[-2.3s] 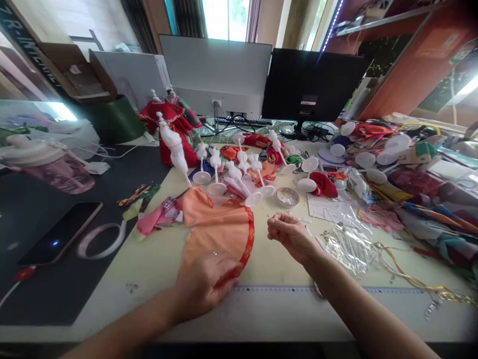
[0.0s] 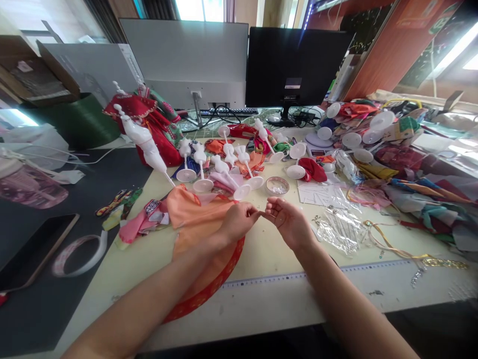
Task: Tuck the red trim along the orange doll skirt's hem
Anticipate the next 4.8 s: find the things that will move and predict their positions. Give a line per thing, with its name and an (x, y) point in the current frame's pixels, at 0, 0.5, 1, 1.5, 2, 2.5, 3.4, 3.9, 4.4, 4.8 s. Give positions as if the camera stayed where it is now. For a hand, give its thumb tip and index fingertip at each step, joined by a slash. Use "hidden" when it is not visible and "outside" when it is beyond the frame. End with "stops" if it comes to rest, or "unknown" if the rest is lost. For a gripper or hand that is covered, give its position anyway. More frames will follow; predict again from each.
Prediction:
left hand: (261, 212)/(258, 218) (259, 211)/(258, 215) (261, 209)/(260, 214) (256, 207)/(255, 213) (254, 208)/(254, 212) (260, 211)/(265, 209) (257, 209)/(256, 212) (261, 212)/(261, 213) (273, 227)/(276, 230) (271, 221)/(269, 222)
right hand: (279, 199)/(272, 199) (277, 199)/(273, 197) (262, 212)/(258, 213) (272, 208)/(263, 208) (269, 210)/(265, 209) (270, 204)/(270, 215) (268, 205)/(259, 208) (284, 194)/(270, 195) (295, 191)/(269, 190) (295, 192)/(270, 190)

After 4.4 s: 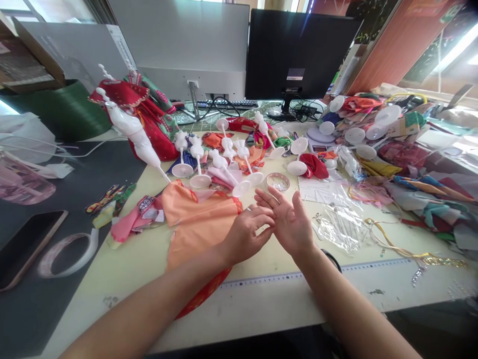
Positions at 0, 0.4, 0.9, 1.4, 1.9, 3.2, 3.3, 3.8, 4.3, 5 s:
left hand: (275, 226)/(277, 229) (272, 219)/(270, 220) (243, 206)/(242, 207) (175, 268)/(175, 271) (181, 285)/(179, 289) (178, 300)/(182, 301) (177, 299)/(182, 300) (174, 295)/(178, 294) stops
right hand: (298, 188)/(270, 187) (299, 189)/(272, 187) (267, 205)/(265, 206) (227, 263)/(222, 264) (213, 288)/(202, 287) (199, 308)/(198, 315) (198, 307)/(198, 314) (196, 309)/(196, 317) (199, 307)/(199, 319) (197, 308)/(193, 321)

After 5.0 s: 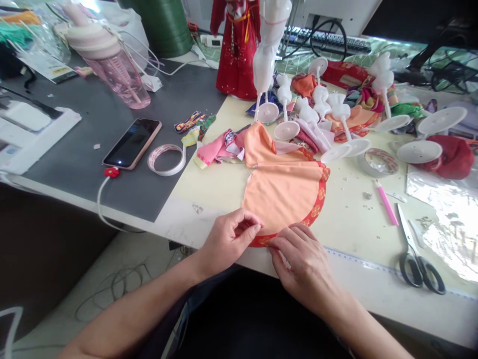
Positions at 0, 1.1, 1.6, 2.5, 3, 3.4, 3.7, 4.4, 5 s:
left hand: (259, 226)/(260, 228) (257, 226)/(260, 228) (257, 247)/(264, 247) (257, 261)/(266, 258) stops
right hand: (277, 246)/(270, 253) (277, 245)/(274, 252) (275, 241)/(275, 249) (280, 242)/(276, 237) (281, 242)/(276, 237) (281, 242)/(276, 235) (282, 242)/(276, 234) (280, 240)/(275, 234) (286, 238)/(281, 235)

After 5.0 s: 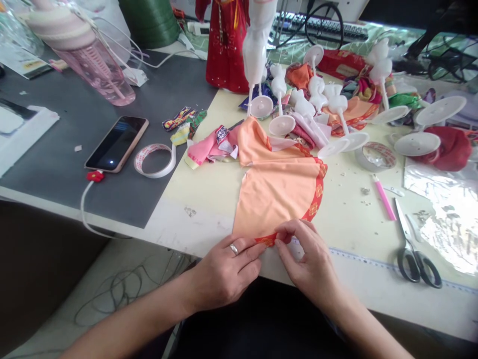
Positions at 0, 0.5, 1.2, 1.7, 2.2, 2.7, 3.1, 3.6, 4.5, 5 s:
left hand: (255, 267)/(261, 264) (252, 264)/(262, 264) (254, 264)/(267, 260) (253, 264)/(267, 259) (252, 265)/(265, 262) (255, 265)/(267, 263) (253, 264)/(264, 263) (253, 263)/(263, 262) (254, 261)/(261, 266) (264, 243)/(267, 241)
right hand: (283, 240)/(278, 238) (289, 257)/(276, 251) (286, 264)/(271, 247) (286, 263)/(272, 248) (285, 261)/(271, 252) (285, 261)/(271, 253) (285, 265)/(270, 254) (285, 262)/(270, 250) (287, 261)/(274, 250) (344, 248)/(332, 236)

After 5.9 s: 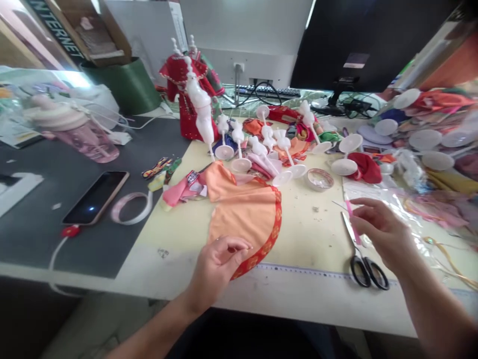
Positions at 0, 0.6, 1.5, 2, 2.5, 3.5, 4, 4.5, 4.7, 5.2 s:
pink pen-shaped craft tool: (352, 219) (291, 265) (272, 272) (272, 271) (267, 307) (260, 306) (267, 300) (267, 290) (267, 295) (266, 296)
left hand: (246, 248)/(247, 250) (240, 243)/(246, 244) (238, 245)/(247, 245) (238, 246)/(246, 244) (220, 256)/(225, 244) (221, 292)/(228, 259) (219, 283)/(220, 252) (227, 271)/(219, 243) (227, 271)/(220, 245) (226, 272)/(220, 247)
right hand: (347, 216)/(348, 203) (280, 262)/(274, 248) (261, 269)/(252, 265) (260, 269)/(252, 263) (259, 300)/(247, 302) (253, 301)/(244, 303) (259, 293)/(249, 293) stops

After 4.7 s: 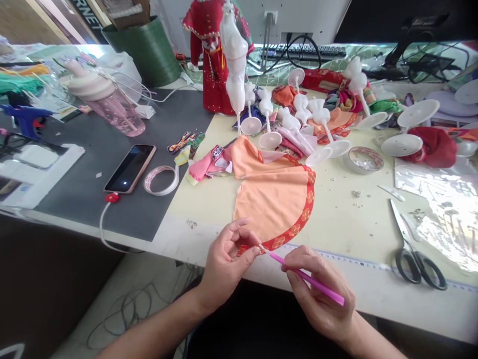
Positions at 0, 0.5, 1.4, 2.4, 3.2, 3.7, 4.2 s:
pink pen-shaped craft tool: (305, 276) (304, 277) (290, 275) (301, 276) (325, 273) (389, 243) (372, 191)
left hand: (258, 247)/(250, 222) (257, 248)/(250, 223) (256, 265)/(257, 267) (255, 264)/(258, 261) (253, 266)/(260, 256) (250, 254)/(259, 251) (244, 240)/(253, 237)
right hand: (292, 274)/(285, 268) (292, 273)/(285, 268) (283, 269)/(273, 268) (290, 267)/(284, 268) (310, 264)/(307, 259) (370, 239)/(369, 235) (360, 189)/(360, 192)

